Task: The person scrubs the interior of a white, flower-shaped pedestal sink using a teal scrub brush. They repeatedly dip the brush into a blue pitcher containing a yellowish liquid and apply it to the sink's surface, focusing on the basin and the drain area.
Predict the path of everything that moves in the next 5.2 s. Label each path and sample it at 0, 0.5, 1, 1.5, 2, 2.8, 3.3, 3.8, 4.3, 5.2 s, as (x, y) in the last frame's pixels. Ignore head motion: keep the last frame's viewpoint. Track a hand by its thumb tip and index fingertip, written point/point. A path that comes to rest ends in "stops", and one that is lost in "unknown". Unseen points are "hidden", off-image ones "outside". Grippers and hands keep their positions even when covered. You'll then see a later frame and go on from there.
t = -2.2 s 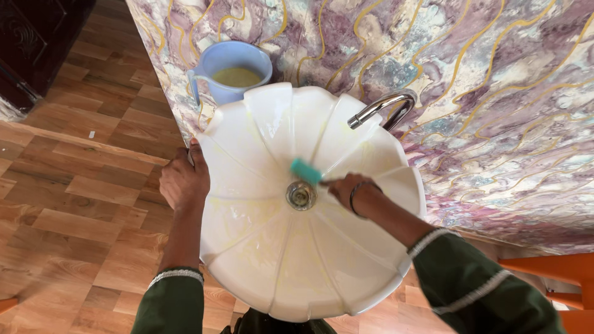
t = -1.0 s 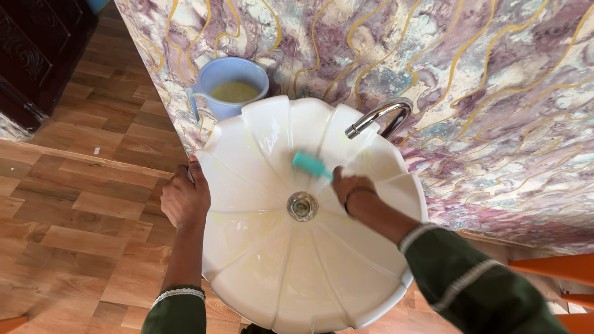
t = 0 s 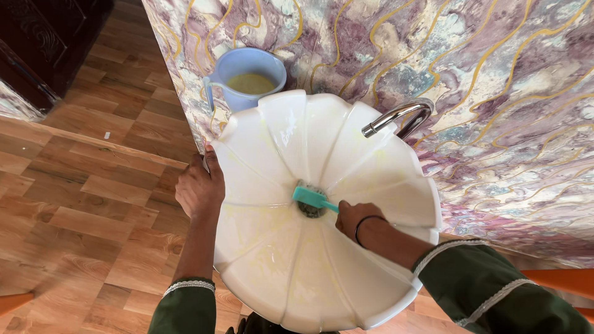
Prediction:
teal scrub brush: (316, 199) (301, 195) (291, 193) (286, 191) (277, 214) (248, 201) (253, 208) (273, 258) (271, 258) (276, 195)
left hand: (211, 149)/(205, 165) (212, 149)/(205, 163) (209, 148)/(205, 161) (207, 149)/(204, 163) (203, 143)/(205, 156) (185, 137)/(199, 147) (191, 139)/(204, 154) (187, 138)/(201, 147) stops
right hand: (344, 221)/(352, 218) (328, 214)/(332, 207) (321, 217)/(320, 202) (309, 211)/(313, 197) (307, 234)/(316, 226) (278, 233)/(288, 224) (286, 235)/(294, 226) (318, 284)/(322, 272) (312, 282)/(316, 269) (313, 230)/(312, 220)

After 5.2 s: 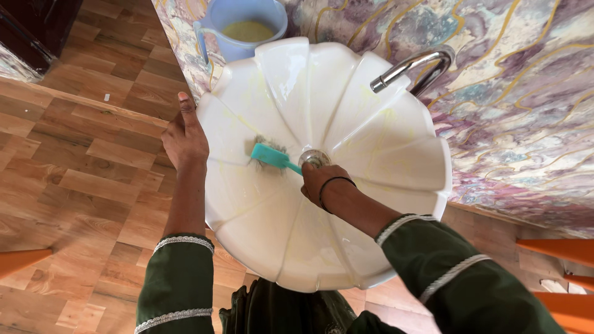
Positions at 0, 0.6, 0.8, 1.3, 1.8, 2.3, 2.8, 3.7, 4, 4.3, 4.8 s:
teal scrub brush: (278, 159) (293, 164) (292, 244) (299, 254) (318, 254) (315, 214) (289, 203) (274, 168) (254, 201) (296, 155) (287, 127)
left hand: (181, 93)/(192, 108) (181, 96)/(188, 109) (183, 94)/(189, 108) (185, 97)/(192, 108) (186, 94)/(196, 110) (186, 94)/(198, 111) (186, 92)/(193, 107) (188, 95)/(197, 108) stops
right hand: (315, 196)/(315, 185) (322, 195)/(324, 168) (338, 265)/(342, 253) (347, 282)/(351, 269) (364, 276)/(370, 268) (345, 240)/(353, 230) (324, 232)/(331, 222) (300, 202)/(309, 193) (290, 234)/(300, 225) (311, 188)/(322, 183) (302, 157)/(312, 157)

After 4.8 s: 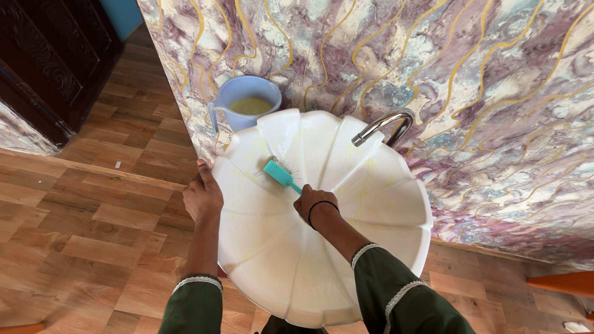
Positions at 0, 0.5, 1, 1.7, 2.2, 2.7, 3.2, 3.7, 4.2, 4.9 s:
teal scrub brush: (283, 177) (255, 167) (258, 164) (300, 202) (298, 201) (315, 175) (306, 154) (258, 88) (262, 108) (307, 155)
left hand: (201, 160)/(209, 169) (206, 161)/(211, 170) (205, 162)/(212, 169) (205, 162)/(210, 170) (204, 162)/(208, 167) (205, 163)/(207, 170) (208, 165)/(208, 171) (214, 176)/(220, 182) (213, 169)/(223, 180) (210, 169)/(220, 182)
right hand: (297, 203)/(306, 202) (274, 193)/(285, 189) (279, 195)/(289, 191) (321, 219)/(328, 212) (322, 217)/(324, 207) (333, 193)/(343, 188) (338, 178)/(342, 161) (288, 93)/(284, 89) (273, 98)/(272, 97) (345, 171)/(333, 158)

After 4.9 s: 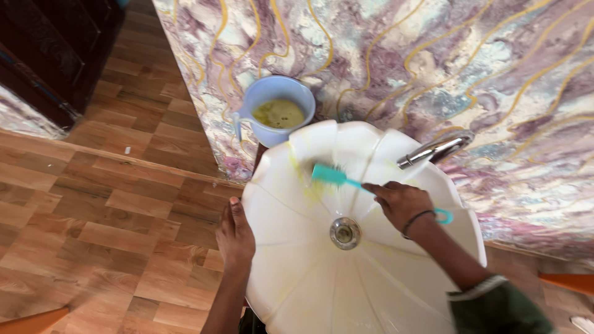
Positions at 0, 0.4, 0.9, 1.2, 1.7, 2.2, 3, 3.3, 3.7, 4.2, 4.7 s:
teal scrub brush: (337, 177) (319, 191) (346, 210) (353, 200) (338, 227) (326, 222) (340, 177) (330, 207) (318, 258) (315, 270) (325, 226)
left hand: (234, 200)/(242, 207) (236, 197)/(241, 199) (237, 197)/(240, 197) (237, 198)/(238, 196) (235, 197)/(232, 194) (235, 197)/(234, 195) (236, 195)/(237, 197) (235, 197)/(236, 195) (236, 195)/(237, 194) (234, 196)/(233, 192) (234, 195)/(239, 195)
right hand: (380, 198)/(366, 183) (360, 225)/(343, 205) (389, 214)/(377, 203) (383, 219)/(385, 211) (368, 244)/(374, 236) (356, 234)/(362, 226) (361, 207)/(373, 201) (352, 229)/(361, 223) (345, 267)/(360, 259) (346, 289)/(362, 280) (347, 243)/(361, 241)

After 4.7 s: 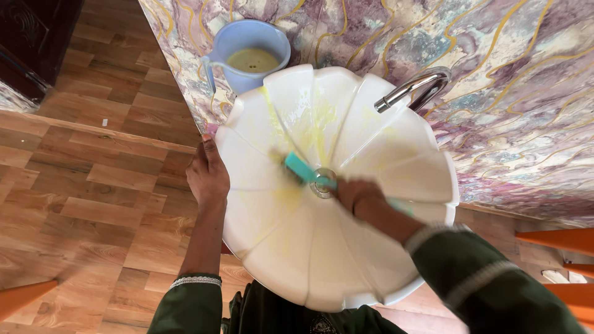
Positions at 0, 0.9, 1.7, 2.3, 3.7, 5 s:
teal scrub brush: (305, 173) (255, 137) (302, 236) (309, 245) (341, 117) (319, 127)
left hand: (207, 136)/(215, 140) (177, 137)/(217, 132) (189, 136)/(215, 135) (189, 134)/(214, 137) (206, 147)/(213, 142) (202, 154)/(207, 151)
right hand: (327, 187)/(341, 186) (276, 164)/(295, 171) (335, 256)/(344, 252) (349, 264)/(357, 260) (357, 163)/(362, 147) (329, 164)/(338, 157)

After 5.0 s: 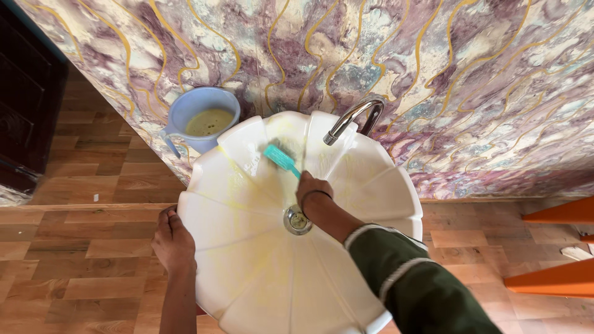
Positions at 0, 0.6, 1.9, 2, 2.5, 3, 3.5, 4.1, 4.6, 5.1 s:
teal scrub brush: (285, 161) (290, 192) (343, 163) (343, 175) (352, 191) (352, 187) (360, 193) (356, 233) (364, 240) (360, 245)
left hand: (172, 214)/(178, 209) (282, 236)/(276, 214) (322, 210)/(326, 189) (316, 224)/(322, 202) (313, 235)/(326, 211) (324, 235)/(329, 215) (331, 241)/(337, 218) (327, 278)/(334, 251) (342, 293)/(345, 262) (340, 302)/(344, 269)
right hand: (301, 195)/(309, 186) (329, 218)/(328, 192) (396, 174)/(394, 163) (398, 177)/(391, 165) (412, 172)/(396, 162) (421, 171)/(400, 163) (442, 172)/(407, 159) (439, 174)/(408, 162) stops

